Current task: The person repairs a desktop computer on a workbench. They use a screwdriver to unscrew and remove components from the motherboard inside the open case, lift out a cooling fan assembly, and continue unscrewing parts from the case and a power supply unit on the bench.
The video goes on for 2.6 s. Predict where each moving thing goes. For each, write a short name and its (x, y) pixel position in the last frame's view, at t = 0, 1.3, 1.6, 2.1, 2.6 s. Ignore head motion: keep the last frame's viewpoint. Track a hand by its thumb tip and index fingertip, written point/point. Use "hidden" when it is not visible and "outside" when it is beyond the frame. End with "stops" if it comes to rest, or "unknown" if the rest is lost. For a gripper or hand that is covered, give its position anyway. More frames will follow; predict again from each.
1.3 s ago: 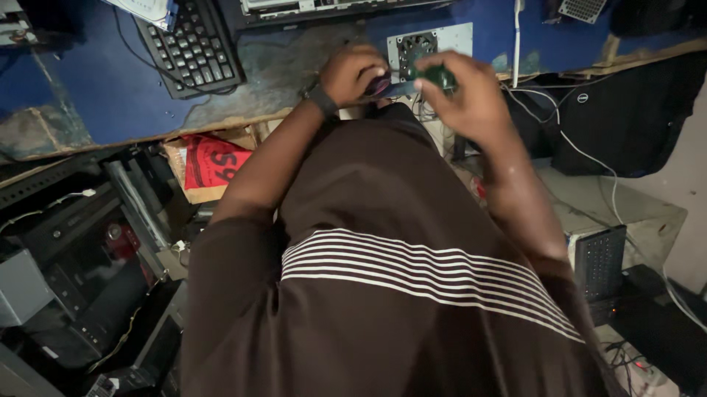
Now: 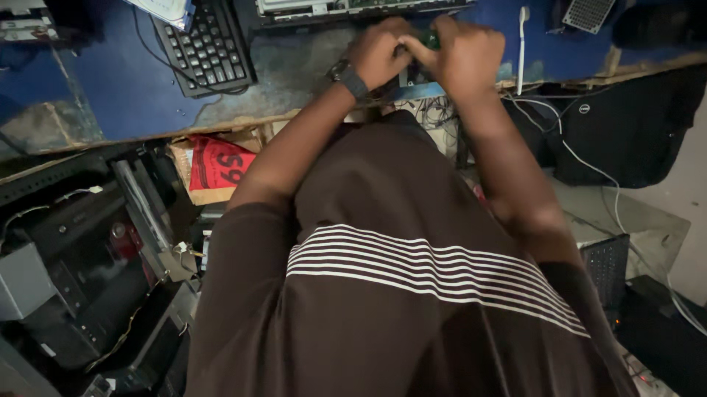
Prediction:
green-handled screwdriver: (428, 41) (419, 28) (411, 36) hidden hidden
left hand: (411, 52)/(415, 37) (425, 35)/(429, 9) (423, 45)/(432, 24) (424, 43)/(430, 25) (420, 38)/(434, 13)
right hand: (406, 40)/(437, 29) (427, 19)/(437, 12) (424, 18)/(448, 17) (420, 20)/(445, 18) (435, 16)/(454, 15)

